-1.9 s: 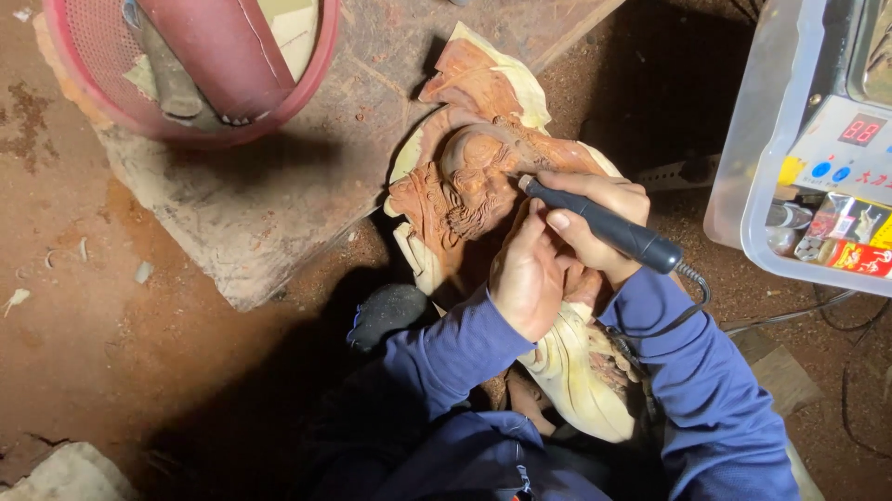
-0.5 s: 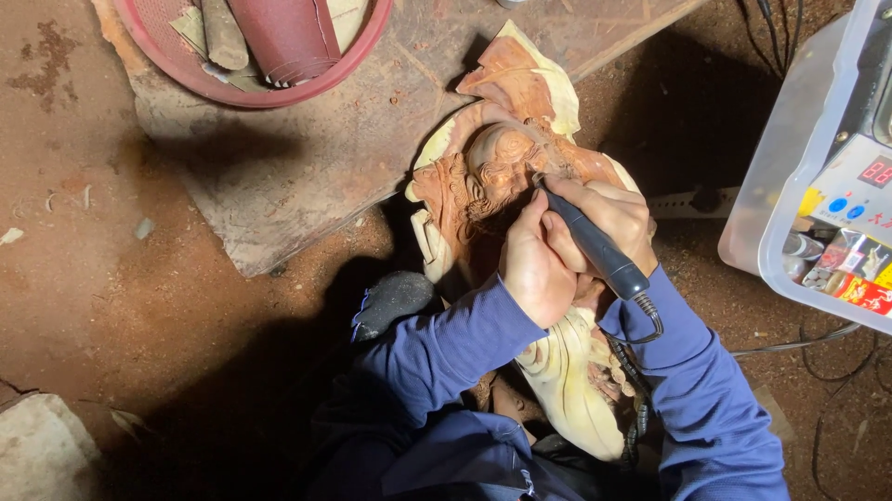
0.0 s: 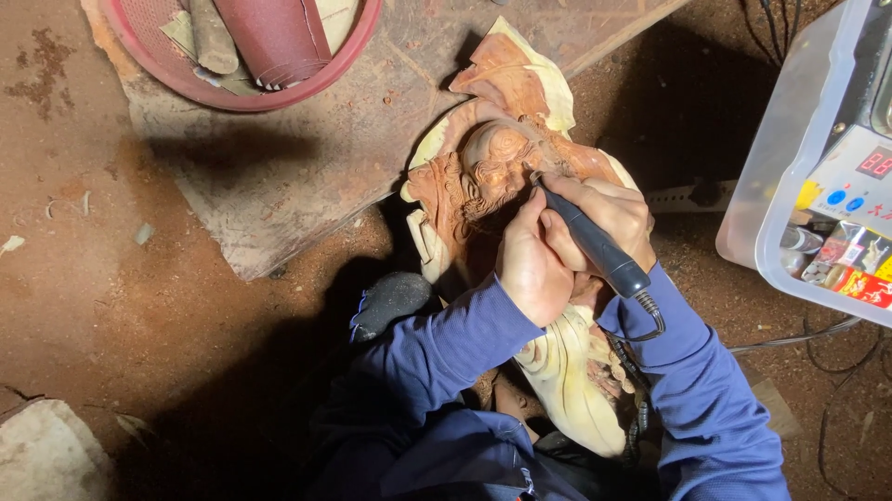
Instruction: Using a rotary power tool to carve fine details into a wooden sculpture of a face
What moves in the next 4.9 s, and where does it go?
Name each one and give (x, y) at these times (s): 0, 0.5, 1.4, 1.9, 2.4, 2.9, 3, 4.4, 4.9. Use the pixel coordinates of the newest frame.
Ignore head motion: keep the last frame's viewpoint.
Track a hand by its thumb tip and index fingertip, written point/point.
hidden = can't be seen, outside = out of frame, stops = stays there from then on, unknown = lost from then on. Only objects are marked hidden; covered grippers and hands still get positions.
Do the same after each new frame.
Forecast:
dark corded rotary carving tool: (595, 242) (597, 240) (607, 230) (609, 227) (613, 226) (618, 227) stops
left hand: (542, 181)/(559, 196) (543, 181)/(558, 193) (541, 185)/(560, 194) (544, 185)/(563, 188) (547, 181)/(565, 181) stops
right hand: (546, 208)/(545, 184) (547, 206)/(546, 183) (551, 201)/(549, 172) (552, 196)/(551, 167) (556, 196)/(555, 167) (559, 194)/(557, 162) (559, 195)/(557, 165) (559, 193)/(560, 163) (559, 188)/(561, 158)

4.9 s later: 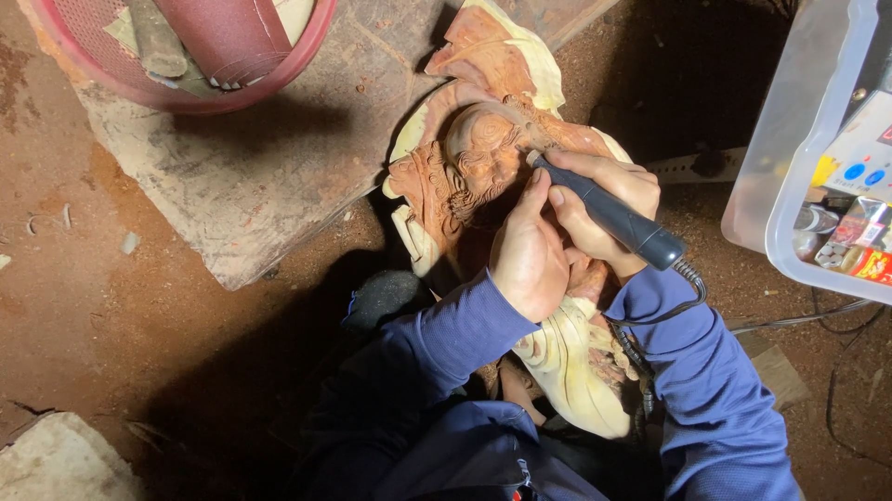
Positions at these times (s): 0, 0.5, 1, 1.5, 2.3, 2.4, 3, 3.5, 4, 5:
left hand: (539, 170)/(561, 166) (541, 165)/(566, 162) (543, 165)/(564, 158) (557, 173)/(571, 162) stops
right hand: (547, 183)/(547, 150) (546, 179)/(546, 144) (547, 181)/(546, 145) (568, 179)/(563, 149) (561, 178)/(557, 149) (558, 175)/(554, 145) (562, 172)/(557, 140) (561, 173)/(556, 143) (563, 173)/(560, 142) (556, 167)/(554, 137)

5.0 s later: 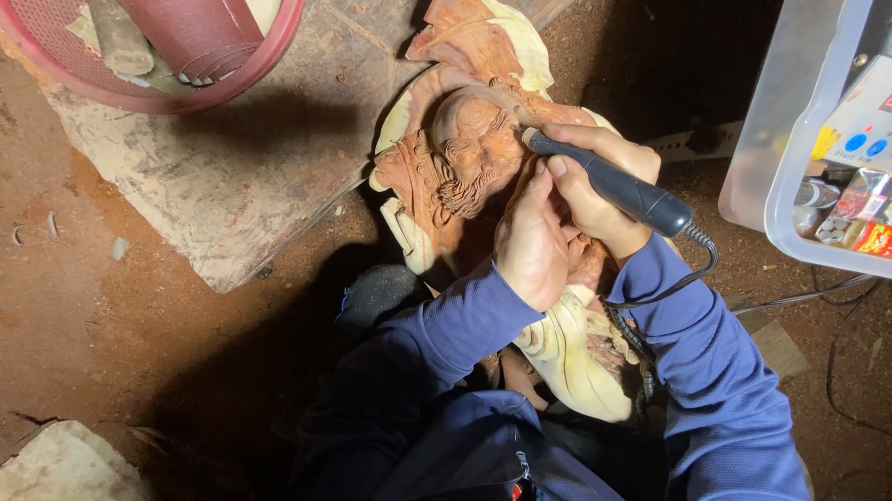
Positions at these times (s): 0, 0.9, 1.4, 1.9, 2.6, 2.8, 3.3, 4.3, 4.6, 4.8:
dark corded rotary carving tool: (613, 185) (610, 187) (601, 198) (597, 200) (599, 201) (597, 199) (600, 198) (638, 299) (608, 324) (556, 304)
left hand: (545, 162)/(564, 149) (542, 160)/(552, 147) (534, 177)/(550, 155) (528, 177)/(548, 158) (533, 181)/(548, 160) (532, 181)/(549, 159) (534, 180)/(553, 158) (591, 230)/(615, 213) (571, 242)/(576, 254) (523, 220)/(536, 238)
right hand: (545, 151)/(541, 119) (551, 153)/(545, 122) (540, 175)/(531, 140) (533, 179)/(524, 144) (534, 180)/(526, 143) (534, 179)/(525, 141) (538, 176)/(528, 139) (573, 297)/(587, 211) (555, 298)/(577, 237) (510, 268)/(524, 213)

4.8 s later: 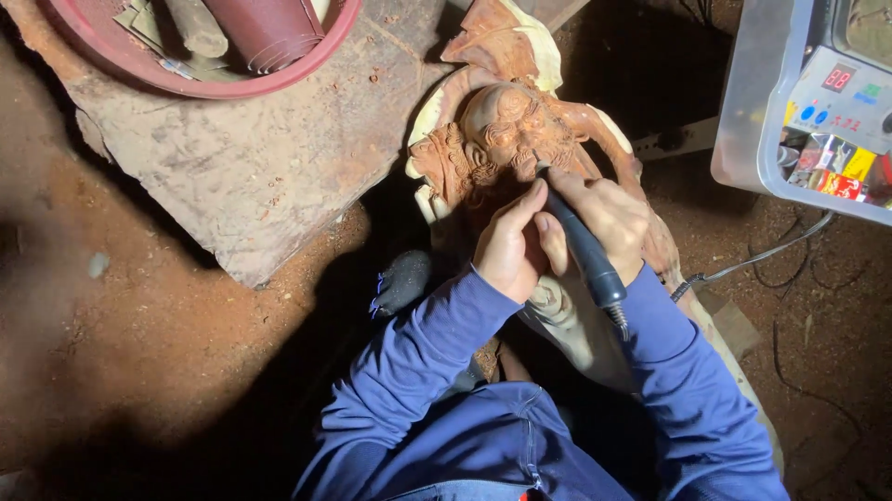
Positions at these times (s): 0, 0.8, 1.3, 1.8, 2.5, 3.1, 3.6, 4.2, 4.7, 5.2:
dark corded rotary carving tool: (583, 244) (552, 209) (546, 203) (539, 201) (608, 290) (556, 216) (543, 187) (542, 185) (550, 190) (551, 188)
left hand: (539, 185)/(549, 201) (519, 166)/(529, 177) (517, 168)/(524, 178) (520, 170)/(525, 184) (572, 226)/(584, 232) (526, 179)/(543, 192) (529, 177)/(536, 190) (525, 171)/(528, 185) (531, 183)/(533, 196) (531, 180)/(531, 190)
right hand: (542, 214)/(551, 168) (510, 184)/(516, 145) (503, 179)/(510, 146) (502, 172)/(511, 142) (559, 265)/(573, 214) (509, 177)/(528, 159) (500, 164)/(510, 137) (501, 156)/(512, 140) (508, 166)/(514, 144) (512, 167)/(517, 143)

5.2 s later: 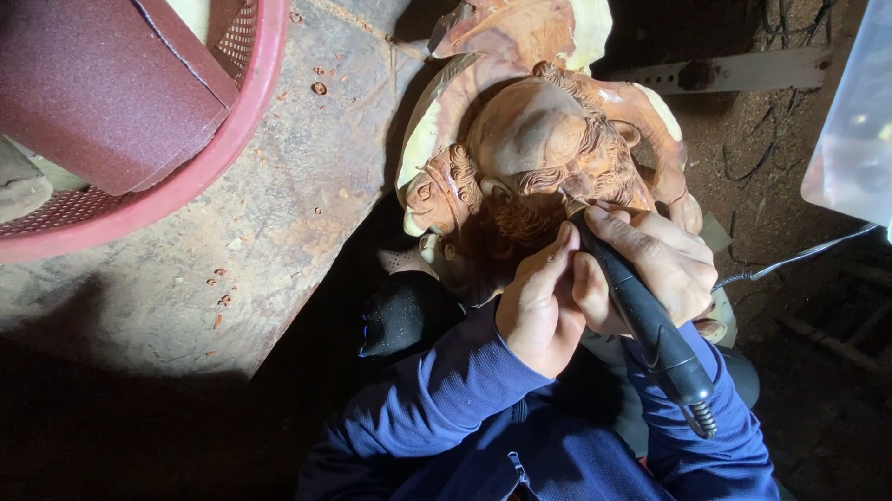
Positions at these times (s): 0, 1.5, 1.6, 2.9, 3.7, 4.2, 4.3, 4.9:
dark corded rotary carving tool: (645, 310) (644, 312) (644, 312) (645, 314) (640, 317) (648, 321) (659, 338) (728, 361)
left hand: (576, 230)/(579, 249) (575, 236)/(588, 250) (575, 235)/(586, 247) (573, 241)/(587, 249) (572, 237)/(585, 257) (585, 244)/(600, 261) (604, 258)/(616, 278) (669, 302)/(700, 277)
right hand: (577, 256)/(580, 215) (573, 253)/(585, 214) (573, 251)/(584, 214) (586, 247)/(604, 216) (585, 249)/(605, 215) (597, 256)/(620, 219) (617, 275)/(646, 235) (687, 359)/(689, 279)

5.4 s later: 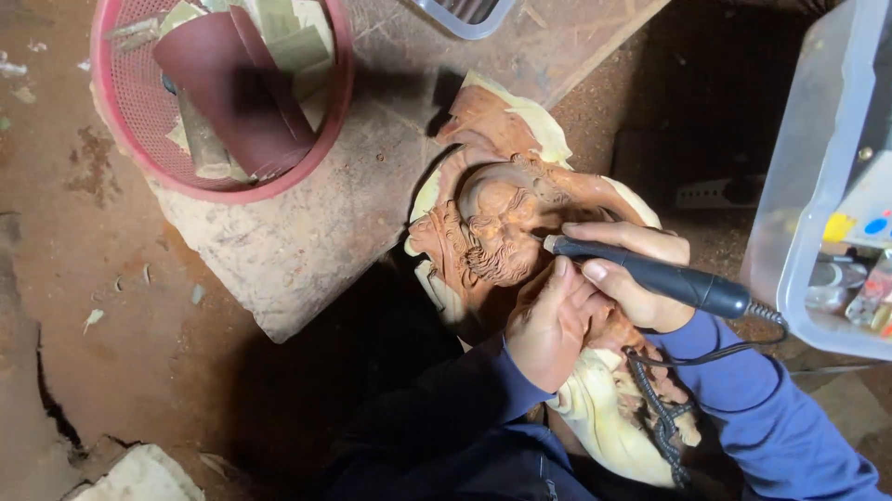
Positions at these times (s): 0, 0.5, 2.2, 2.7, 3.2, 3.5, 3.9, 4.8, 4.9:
dark corded rotary carving tool: (651, 273) (628, 251) (686, 231) (665, 242) (646, 249) (632, 269) (619, 249) (611, 251) (609, 250)
left hand: (569, 261)/(604, 242) (586, 270)/(585, 230) unknown
right hand: (586, 258)/(570, 223) (563, 231)/(545, 207) (648, 205)/(657, 165) (629, 216)/(636, 173) (594, 249)/(571, 196) (569, 267)/(553, 228) (550, 247)/(536, 219) (546, 242)/(535, 212) (548, 238)/(533, 215)

